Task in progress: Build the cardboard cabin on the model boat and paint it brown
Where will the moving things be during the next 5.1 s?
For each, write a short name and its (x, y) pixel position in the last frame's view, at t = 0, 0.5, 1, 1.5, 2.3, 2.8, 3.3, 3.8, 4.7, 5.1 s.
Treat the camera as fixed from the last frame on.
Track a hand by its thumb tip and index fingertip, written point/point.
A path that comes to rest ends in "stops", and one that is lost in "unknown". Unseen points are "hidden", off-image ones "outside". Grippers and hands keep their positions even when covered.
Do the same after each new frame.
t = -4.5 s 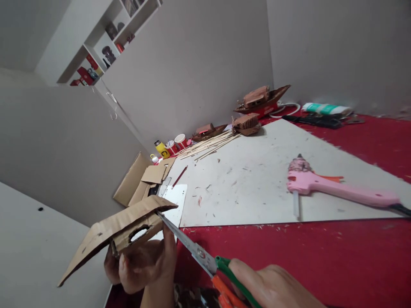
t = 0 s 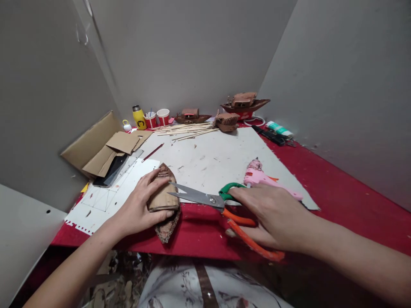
cardboard model boat with unpainted cabin: (164, 200) (163, 199) (167, 210) (170, 215) (175, 225) (175, 227) (155, 212) (167, 200) (185, 190) (184, 189)
scissors with green and orange handles: (223, 204) (221, 205) (223, 216) (228, 215) (236, 220) (244, 221) (221, 203) (223, 212) stops
left hand: (170, 210)/(171, 180) (168, 206)/(168, 181) (174, 211)/(170, 186) (171, 215)/(173, 190) (182, 218)/(180, 193) (184, 220)/(178, 194) (159, 219)/(151, 186) (172, 211)/(163, 175) (181, 205)/(179, 161) (181, 203)/(179, 162)
right hand: (226, 222)/(234, 208) (225, 222)/(231, 206) (228, 230)/(235, 214) (233, 233)/(246, 215) (245, 235)/(254, 221) (259, 238)/(273, 233) (229, 213)/(243, 208) (209, 203)/(205, 185) (191, 206)/(178, 159) (188, 205)/(177, 160)

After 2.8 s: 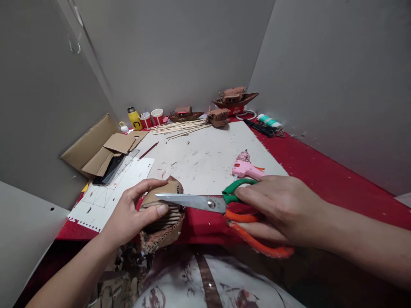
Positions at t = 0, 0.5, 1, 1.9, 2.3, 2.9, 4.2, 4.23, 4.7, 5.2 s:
cardboard model boat with unpainted cabin: (162, 214) (141, 200) (155, 192) (174, 183) (173, 182) (174, 185) (182, 179) (182, 180) (178, 180) (178, 179)
scissors with green and orange handles: (224, 206) (210, 194) (206, 200) stops
left hand: (169, 206)/(166, 186) (147, 208)/(136, 177) (161, 201)/(149, 169) (172, 197)/(167, 157) (172, 196)/(168, 158) (173, 198)/(168, 158) (174, 163)/(184, 156) (174, 163)/(183, 156) (173, 163)/(182, 156) (169, 163)/(180, 161)
right hand: (233, 218)/(249, 215) (217, 203)/(230, 198) (194, 193)/(192, 177) (181, 197)/(165, 155) (178, 197)/(165, 156) (180, 198)/(166, 160) (177, 191)/(172, 147) (177, 190)/(172, 147) (177, 191)/(168, 151) (177, 192)/(170, 148)

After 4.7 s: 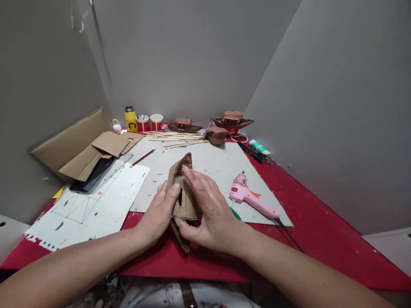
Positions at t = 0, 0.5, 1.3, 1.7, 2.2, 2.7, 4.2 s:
cardboard model boat with unpainted cabin: (184, 202) (184, 200) (183, 199) (182, 198) (183, 199) (183, 198) (166, 185)
left hand: (179, 181)/(187, 172) (174, 180)/(184, 177) (174, 180)/(183, 176) (175, 180)/(181, 172) (174, 180)/(182, 175) (174, 180)/(180, 171) (154, 167)/(174, 169)
right hand: (181, 215)/(181, 170) (180, 216)/(185, 166) (182, 214)/(184, 169) (180, 213)/(180, 170) (177, 213)/(178, 170) (177, 213)/(176, 171) (209, 199)/(212, 160)

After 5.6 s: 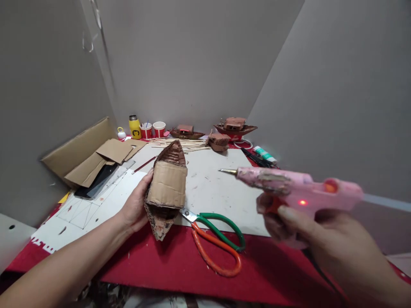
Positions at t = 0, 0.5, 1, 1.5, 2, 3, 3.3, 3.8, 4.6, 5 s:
cardboard model boat with unpainted cabin: (167, 188) (174, 187) (174, 192) (173, 192) (173, 193) (179, 199) (175, 195) (166, 189) (170, 194) (164, 188)
pink hot glue gun: (302, 192) (252, 233) (244, 234) (238, 235) (236, 234) (228, 239) (235, 235) (244, 231) (242, 230) (237, 198)
left hand: (156, 170)/(169, 166) (165, 170)/(172, 171) (165, 173)/(173, 174) (164, 173)/(172, 173) (164, 174)/(172, 176) (170, 182)/(178, 180) (166, 177)/(174, 175) (156, 172)/(169, 172) (160, 177)/(183, 186) (152, 174)/(174, 177)
right hand: (274, 199)/(265, 207) (234, 246)/(226, 239) unknown

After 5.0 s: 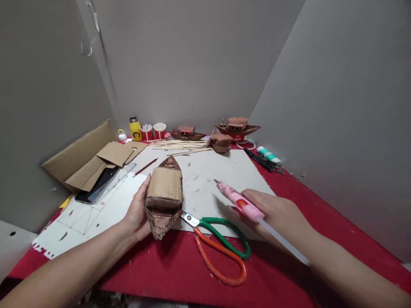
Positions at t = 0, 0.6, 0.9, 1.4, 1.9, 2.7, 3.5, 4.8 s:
cardboard model boat with unpainted cabin: (164, 192) (167, 196) (166, 198) (161, 202) (161, 199) (161, 199) (160, 209) (163, 209)
left hand: (153, 178)/(174, 181) (153, 180)/(172, 181) (153, 181)/(169, 176) (153, 182)/(167, 174) (152, 182)/(165, 175) (152, 181)/(163, 176) (151, 177)/(164, 174) (154, 181)/(166, 179)
right hand: (233, 207)/(243, 212) (226, 203)/(223, 175) (172, 216)/(165, 170) (167, 209)/(159, 169) (164, 209)/(155, 172) (159, 206)/(153, 165) (157, 222)/(140, 178) (159, 219)/(146, 177)

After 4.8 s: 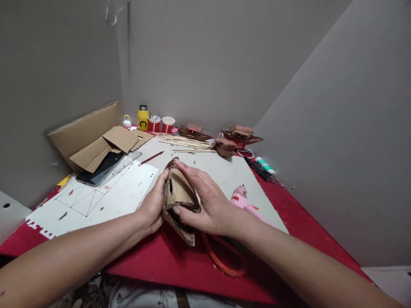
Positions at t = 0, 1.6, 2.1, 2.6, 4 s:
cardboard model boat with unpainted cabin: (180, 198) (171, 191) (172, 201) (188, 195) (175, 198)
left hand: (169, 170)/(181, 170) (163, 162)/(190, 180) (165, 164)/(186, 175) (170, 165)/(189, 177) (172, 166)/(196, 185)
right hand: (177, 208)/(173, 163) (209, 213)/(212, 168) (220, 183)/(224, 148) (210, 191)/(206, 178) (231, 185)/(220, 166)

